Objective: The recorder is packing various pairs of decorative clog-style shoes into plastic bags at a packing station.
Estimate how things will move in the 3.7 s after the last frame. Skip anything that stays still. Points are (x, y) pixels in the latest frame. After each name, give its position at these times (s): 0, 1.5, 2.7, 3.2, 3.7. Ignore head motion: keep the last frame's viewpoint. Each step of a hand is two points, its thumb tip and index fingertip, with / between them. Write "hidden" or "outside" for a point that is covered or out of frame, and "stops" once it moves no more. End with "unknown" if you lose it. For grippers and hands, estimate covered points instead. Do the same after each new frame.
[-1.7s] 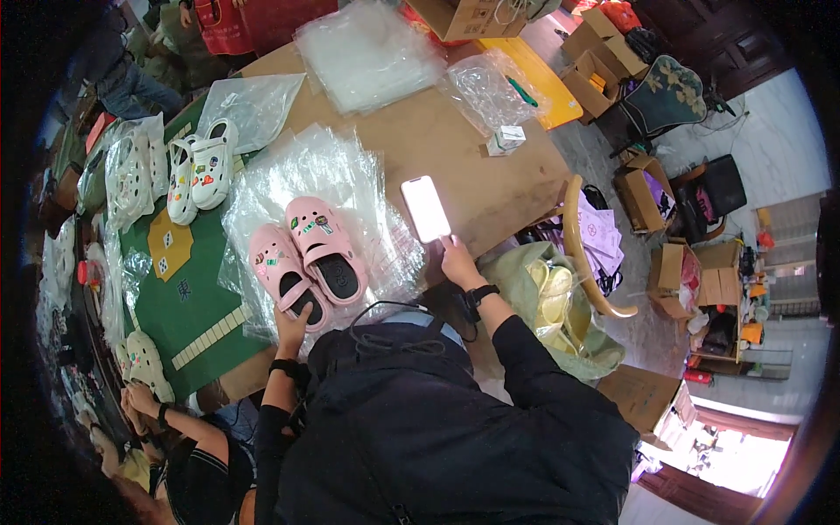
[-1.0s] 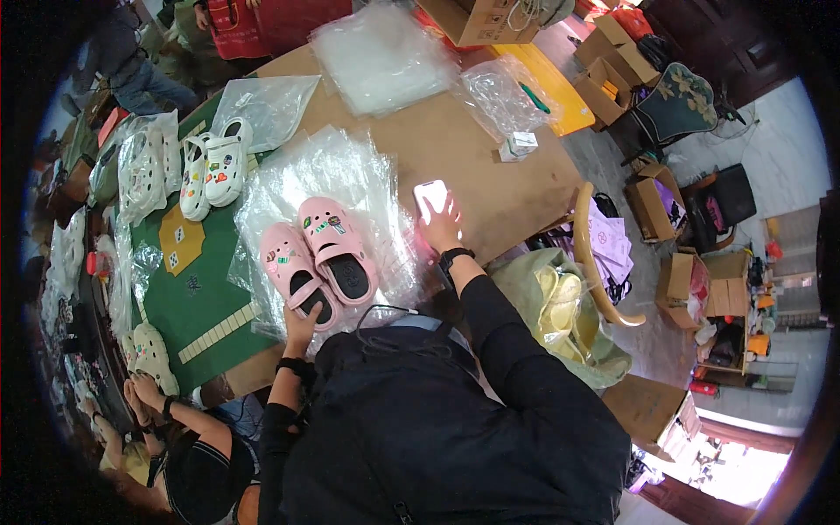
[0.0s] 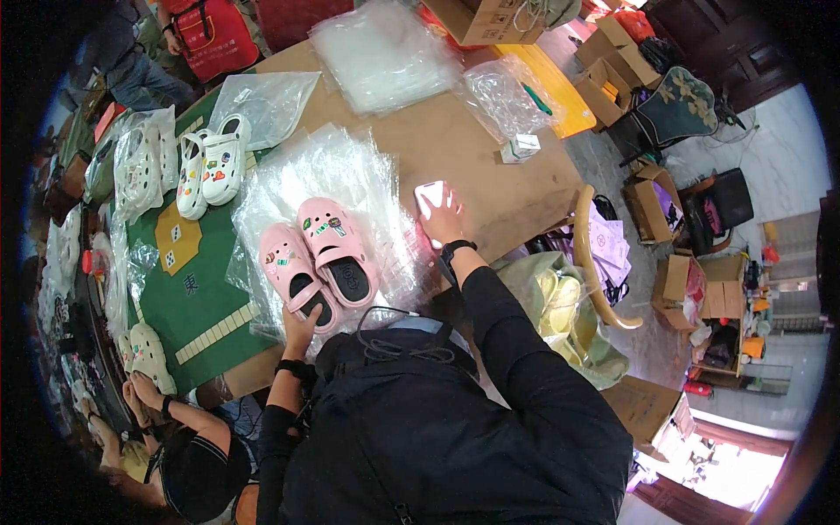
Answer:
right hand: (423, 218)/(423, 195) (457, 221)/(447, 209) (463, 246)/(454, 238) (455, 234)/(450, 215) (447, 210)/(445, 186)

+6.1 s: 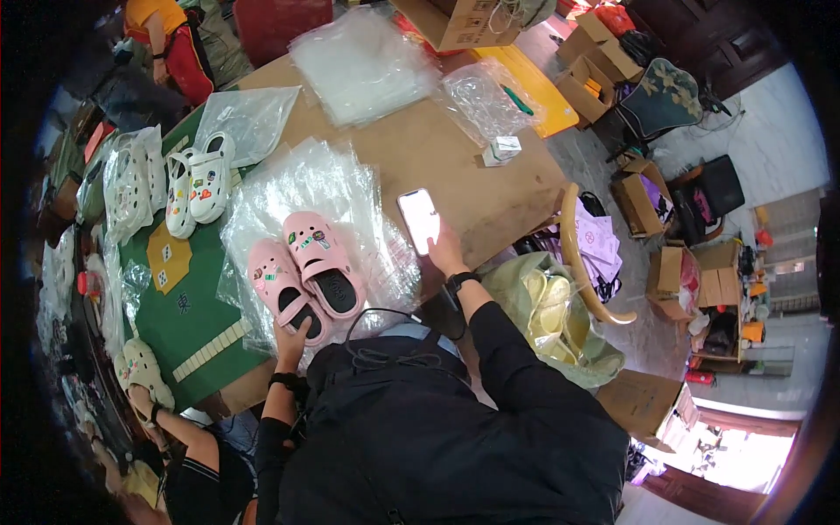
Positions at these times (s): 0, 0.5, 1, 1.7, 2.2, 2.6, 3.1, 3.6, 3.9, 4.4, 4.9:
pink clog with charms: (285, 290) (288, 288) (290, 287) (297, 283) (294, 259) (281, 274) (291, 268) stops
pink clog with charms: (323, 264) (326, 259) (328, 254) (347, 245) (355, 232) (349, 234) (345, 240) stops
left hand: (308, 320)/(288, 309) (314, 316)/(301, 306) (311, 318)/(292, 308) (330, 327)/(286, 293) (299, 303)/(288, 284) (301, 309)/(277, 287) (328, 321)/(315, 288) (325, 318)/(317, 300) (325, 319)/(322, 303) (324, 319)/(320, 308) (328, 316)/(313, 288)
right hand: (430, 237)/(435, 218) (329, 308)/(323, 295) (310, 312)/(311, 305) (320, 289)/(324, 280) (319, 269)/(323, 261) (321, 287)/(324, 279) (354, 311)/(332, 277) (353, 305)/(332, 284) (350, 309)/(342, 301) (358, 308)/(353, 300) (326, 293)/(327, 282)

